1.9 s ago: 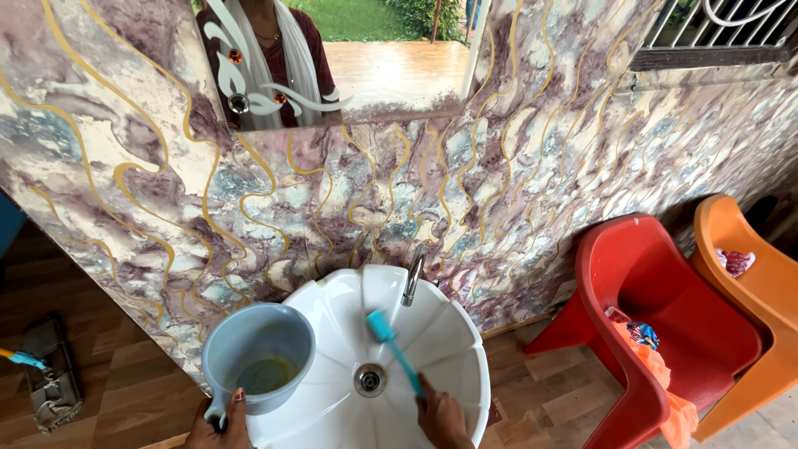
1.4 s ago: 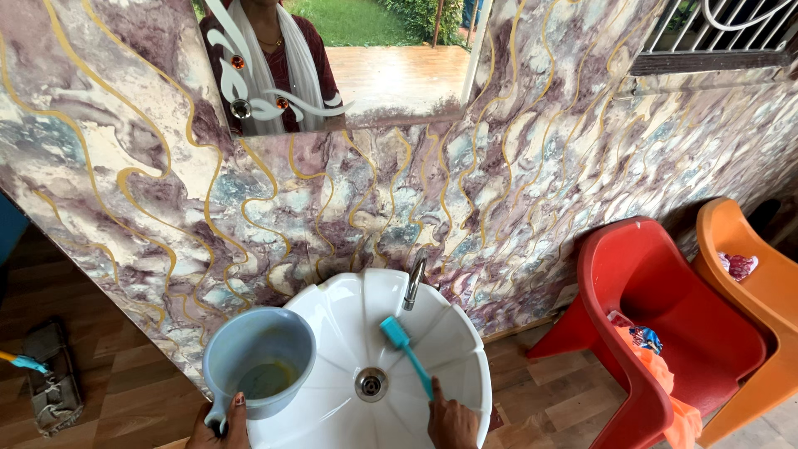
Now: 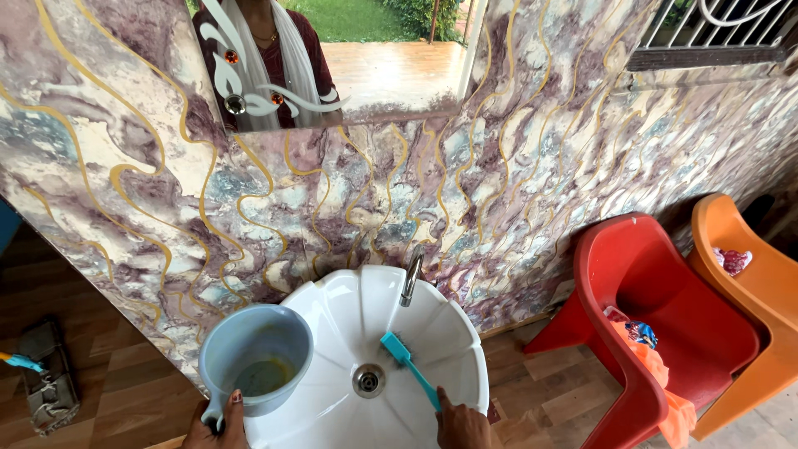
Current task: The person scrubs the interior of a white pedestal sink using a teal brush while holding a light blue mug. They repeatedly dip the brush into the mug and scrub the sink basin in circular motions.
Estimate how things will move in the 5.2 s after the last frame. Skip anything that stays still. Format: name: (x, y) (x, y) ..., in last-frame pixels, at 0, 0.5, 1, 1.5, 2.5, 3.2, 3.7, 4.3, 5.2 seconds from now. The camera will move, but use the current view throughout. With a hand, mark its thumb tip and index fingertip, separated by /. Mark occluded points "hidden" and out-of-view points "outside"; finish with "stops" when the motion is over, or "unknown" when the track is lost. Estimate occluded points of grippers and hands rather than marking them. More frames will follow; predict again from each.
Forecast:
teal scrub brush: (414, 372) (415, 391) (369, 403) (367, 387) (401, 344) (389, 340) (362, 360) (357, 377) (406, 336)
right hand: (438, 419)/(440, 390) (449, 426)/(444, 400) (411, 432)/(402, 404) (402, 419)/(395, 392) (416, 392)/(422, 364) (404, 389)/(407, 358) (395, 400)/(391, 368) (389, 412)/(383, 382) (415, 384)/(423, 357)

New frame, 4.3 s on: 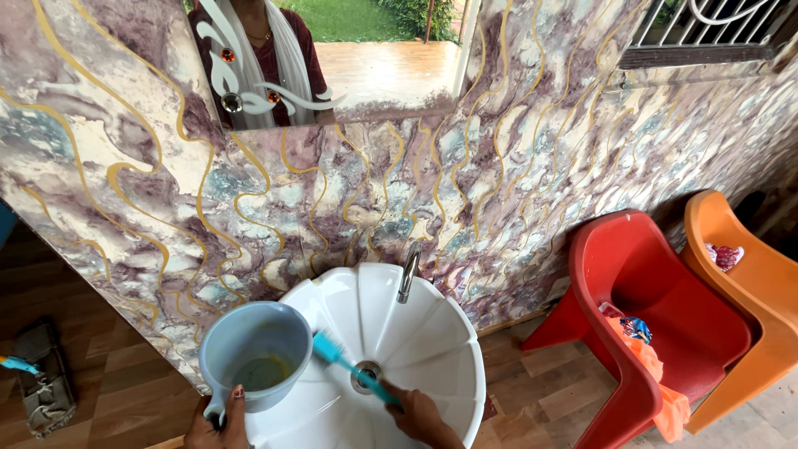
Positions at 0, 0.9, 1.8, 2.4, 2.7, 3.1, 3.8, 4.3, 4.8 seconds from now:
teal scrub brush: (357, 372) (405, 332) (361, 366) (371, 360) (384, 344) (355, 369) (351, 380) (398, 332) (397, 339)
right hand: (389, 406)/(383, 377) (415, 379)/(422, 353) (392, 403)/(388, 375) (398, 400)/(399, 371) (406, 389)/(410, 362) (390, 406)/(386, 377) (387, 413)/(378, 383) (411, 381)/(415, 355) (414, 383)/(416, 358)

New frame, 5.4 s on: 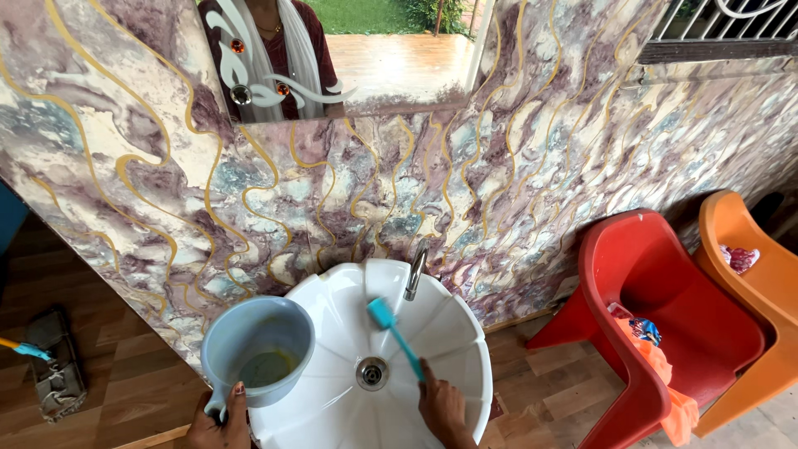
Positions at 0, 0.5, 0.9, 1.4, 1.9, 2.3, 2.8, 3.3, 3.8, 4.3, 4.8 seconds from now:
teal scrub brush: (400, 340) (372, 368) (390, 350) (411, 337) (396, 347) (364, 382) (386, 355) (409, 338) (386, 352) (362, 376) (364, 357)
right hand: (420, 385)/(423, 358) (407, 403)/(400, 377) (414, 394)/(414, 367) (423, 382)/(428, 359) (419, 388)/(421, 364) (400, 410)/(394, 386) (409, 396)/(409, 369) (421, 387)/(427, 358) (413, 391)/(412, 363) (402, 408)/(389, 378) (399, 396)/(389, 368)

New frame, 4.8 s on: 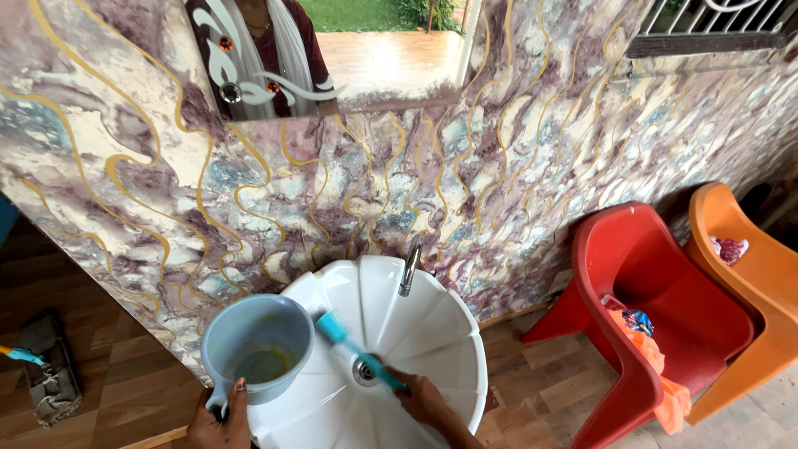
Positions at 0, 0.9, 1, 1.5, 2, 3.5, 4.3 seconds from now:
teal scrub brush: (362, 354) (374, 338) (392, 322) (377, 338) (356, 369) (403, 322) (357, 373)
right hand: (397, 392)/(387, 365) (406, 377)/(400, 350) (413, 367)/(411, 341) (408, 376)/(402, 349) (391, 391)/(382, 367) (418, 368)/(419, 344) (395, 400)/(386, 379)

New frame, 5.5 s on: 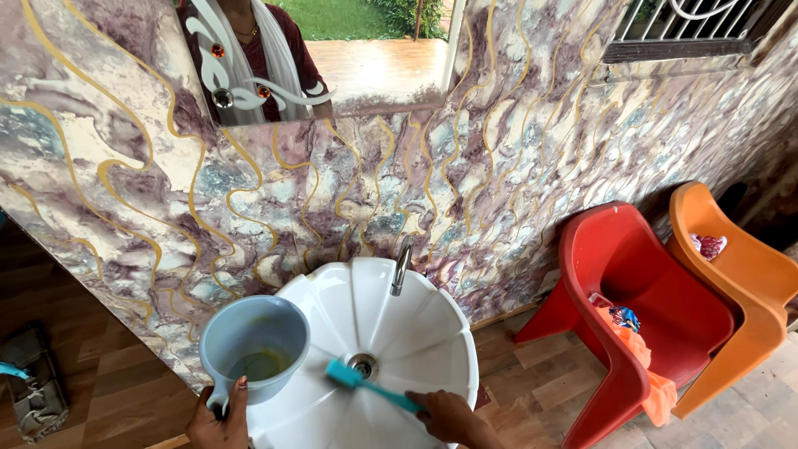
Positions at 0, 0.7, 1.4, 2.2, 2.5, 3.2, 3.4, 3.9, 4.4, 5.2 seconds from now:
teal scrub brush: (375, 388) (384, 413) (417, 353) (380, 356) (389, 346) (384, 336) (349, 383) (349, 378) (381, 341) (350, 381)
right hand: (419, 412)/(408, 391) (441, 410)/(426, 401) (452, 376)/(446, 359) (412, 390)/(407, 370) (422, 377)/(418, 355) (413, 374)/(411, 351) (393, 401)/(382, 381) (390, 402)/(381, 383) (402, 378)/(401, 356) (391, 402)/(383, 382)

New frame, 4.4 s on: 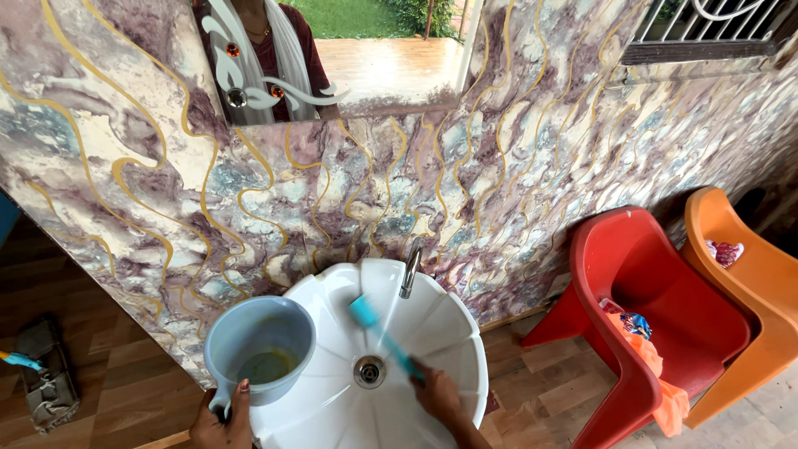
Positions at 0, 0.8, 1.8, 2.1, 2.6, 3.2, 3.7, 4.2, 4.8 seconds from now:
teal scrub brush: (388, 342) (356, 381) (403, 328) (349, 391) (355, 385) (363, 384) (394, 349) (396, 350) (396, 359)
left hand: (245, 383)/(227, 382) (246, 383)/(231, 382) (244, 382)/(231, 380) (242, 383)/(229, 382) (241, 383)/(230, 381) (243, 383)/(220, 383) (245, 384)/(234, 380) (247, 380)/(240, 379) (251, 370)/(246, 370)
right hand: (408, 379)/(408, 357) (397, 403)/(389, 383) (418, 372)/(420, 353) (396, 409)/(387, 392) (398, 409)/(392, 393) (406, 406)/(396, 385) (418, 387)/(417, 364) (421, 387)/(424, 369) (419, 393)/(422, 370)

